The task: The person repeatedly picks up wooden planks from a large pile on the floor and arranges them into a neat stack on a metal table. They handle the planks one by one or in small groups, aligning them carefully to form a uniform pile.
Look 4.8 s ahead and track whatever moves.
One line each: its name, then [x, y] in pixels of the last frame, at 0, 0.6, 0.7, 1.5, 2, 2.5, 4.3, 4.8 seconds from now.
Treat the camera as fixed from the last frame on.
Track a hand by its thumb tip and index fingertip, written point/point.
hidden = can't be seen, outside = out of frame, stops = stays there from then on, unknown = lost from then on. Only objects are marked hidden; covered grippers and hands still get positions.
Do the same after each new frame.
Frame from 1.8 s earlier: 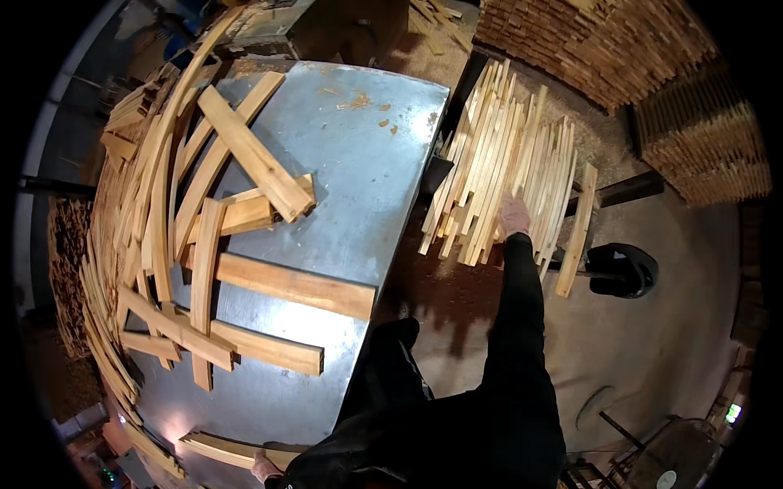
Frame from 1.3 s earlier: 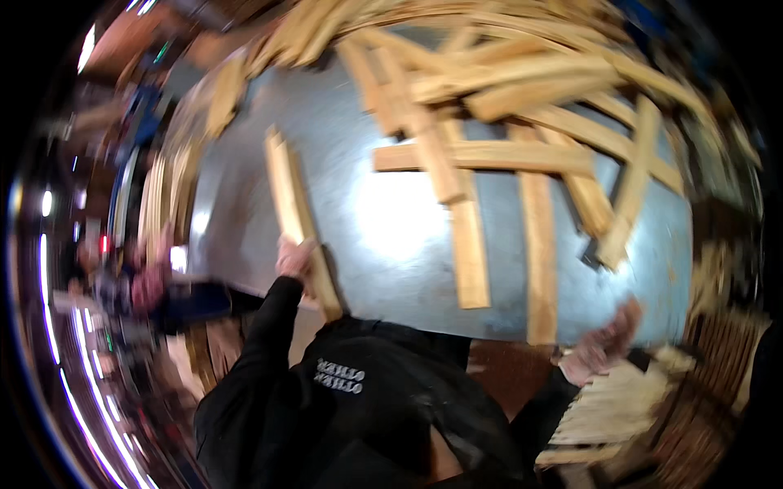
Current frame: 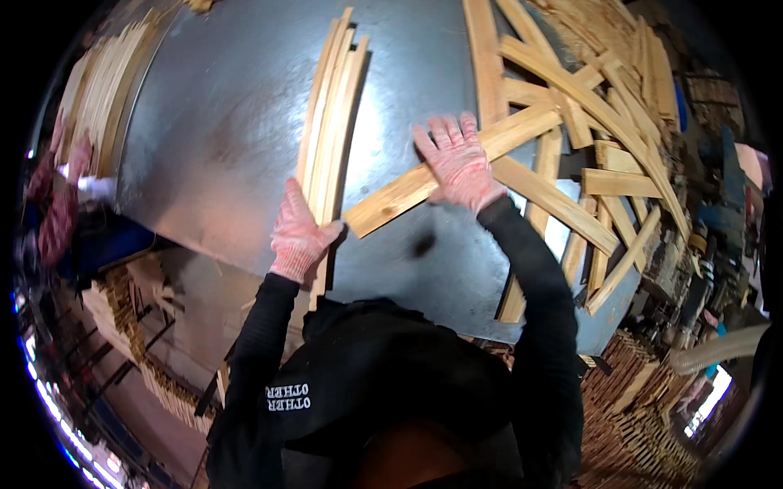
bundle of wooden planks: [328, 147] [276, 112] [272, 105] [135, 79] [135, 79] [135, 79] hidden hidden
knotted wooden plank: [450, 169] [406, 167] [386, 162] [321, 141] [316, 152] [322, 59] [353, 138] [318, 125]
reddish wooden plank: hidden [497, 20] [497, 20] outside outside [317, 45] [329, 155] [275, 150]
brown wooden plank: hidden hidden hidden hidden [460, 147] [422, 214] hidden hidden
pale wooden plank: hidden hidden hidden hidden hidden hidden outside [306, 27]
left hand: [337, 224]/[286, 182] [265, 220]/[239, 202] [266, 215]/[241, 208] [339, 192]/[335, 186] [317, 205]/[318, 195] [334, 85]/[340, 86] [374, 206]/[375, 200] [323, 219]/[325, 204]
right hand: [424, 183]/[410, 140] [400, 165]/[410, 165] [388, 162]/[398, 166] [377, 25]/[387, 8] [399, 33]/[381, 45] [376, 127]/[377, 123] [413, 23]/outside [337, 97]/[328, 90]

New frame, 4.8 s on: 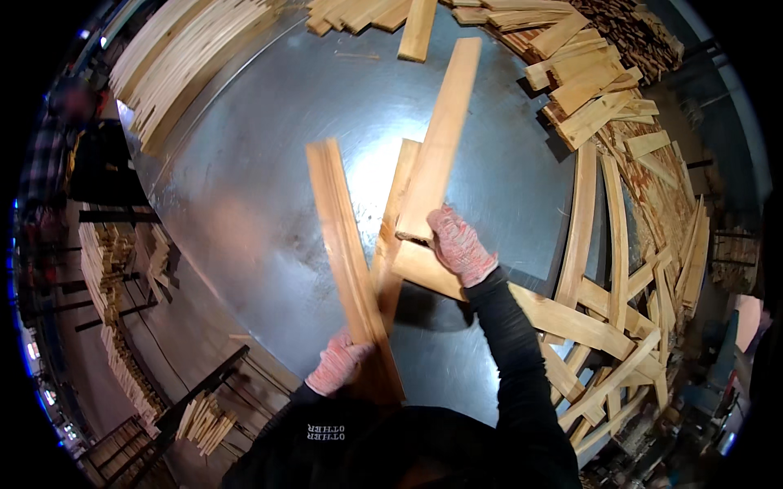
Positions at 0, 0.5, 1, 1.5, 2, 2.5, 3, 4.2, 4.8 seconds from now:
knotted wooden plank: [393, 238] [377, 239] [383, 248] [399, 268] [419, 264] [423, 244] [411, 279] [337, 271] [337, 271]
reddish wooden plank: [350, 263] [333, 269] [350, 270] [405, 275] hidden hidden hidden hidden hidden
pale wooden plank: [439, 138] [403, 16] hidden hidden hidden hidden hidden hidden hidden
wooden plank with round knot: [508, 300] [508, 300] [470, 268] [454, 275] [476, 247] [449, 252] [428, 291] [348, 275] hidden
tan wooden plank: hidden hidden hidden hidden [578, 257] [487, 298] [445, 309] [357, 277] [357, 277]
wide wooden plank: hidden hidden hidden [595, 342] [595, 342] [595, 342] [585, 378] [425, 267] [318, 246]
small bunch of wooden planks: hidden hidden hidden hidden hidden hidden hidden [546, 259] [478, 147]
left hand: [368, 347]/[373, 329] [351, 340]/[354, 320] [371, 330]/[371, 312] [400, 329]/[392, 289] [415, 316]/[420, 297] [433, 332]/[431, 313] [424, 343]/[418, 324] [440, 325]/[433, 308] [315, 323]/[306, 313]
right hand: [433, 232]/[428, 222] [423, 56]/[452, 61] [457, 322]/[496, 273] [418, 341]/[461, 298] [447, 276]/[496, 250] [433, 364]/[472, 338] [562, 378]/[595, 386] [526, 333]/[563, 297] [526, 209]/[538, 164]

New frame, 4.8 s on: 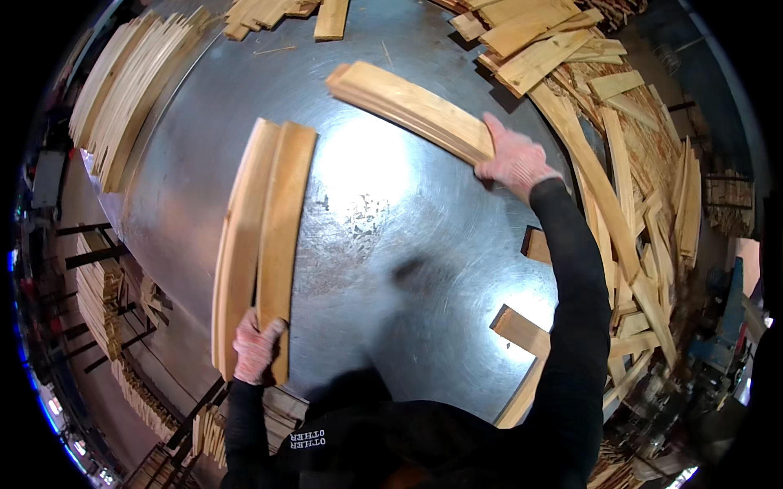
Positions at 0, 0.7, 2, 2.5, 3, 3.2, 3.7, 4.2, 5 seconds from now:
wide wooden plank: [281, 244] [219, 237] stops
small bunch of wooden planks: [418, 114] [422, 245] hidden hidden hidden hidden hidden hidden hidden
orange-grained wooden plank: hidden hidden [424, 185] [363, 107] hidden hidden hidden hidden hidden
pale knotted wooden plank: hidden hidden [576, 272] [526, 299] [438, 213] [415, 219] [383, 214] [353, 221] [359, 267]
smooth wooden plank: hidden hidden hidden hidden [560, 208] [534, 192] [401, 233] [371, 235] [384, 283]
yellowish wooden plank: hidden hidden hidden hidden hidden hidden [565, 203] [542, 231] [409, 293]
reddish wooden plank: hidden hidden hidden hidden [597, 170] [597, 170] [597, 170] [550, 259] [455, 311]
left hand: [281, 324]/[273, 315] [375, 294]/[357, 272] [382, 117]/[376, 106] [350, 161]/[351, 152] [431, 215]/[441, 211] [416, 229]/[419, 221] [405, 254]/[408, 249] [376, 297]/[331, 247] [392, 336]/[399, 316]
right hand: [482, 171]/[492, 120] [410, 267]/[414, 259] [439, 271]/[427, 257] [506, 304]/[544, 286] [475, 228]/[510, 191] [542, 246]/[573, 199] [432, 270]/[477, 237] [522, 264]/[547, 250] [443, 344]/[464, 313]

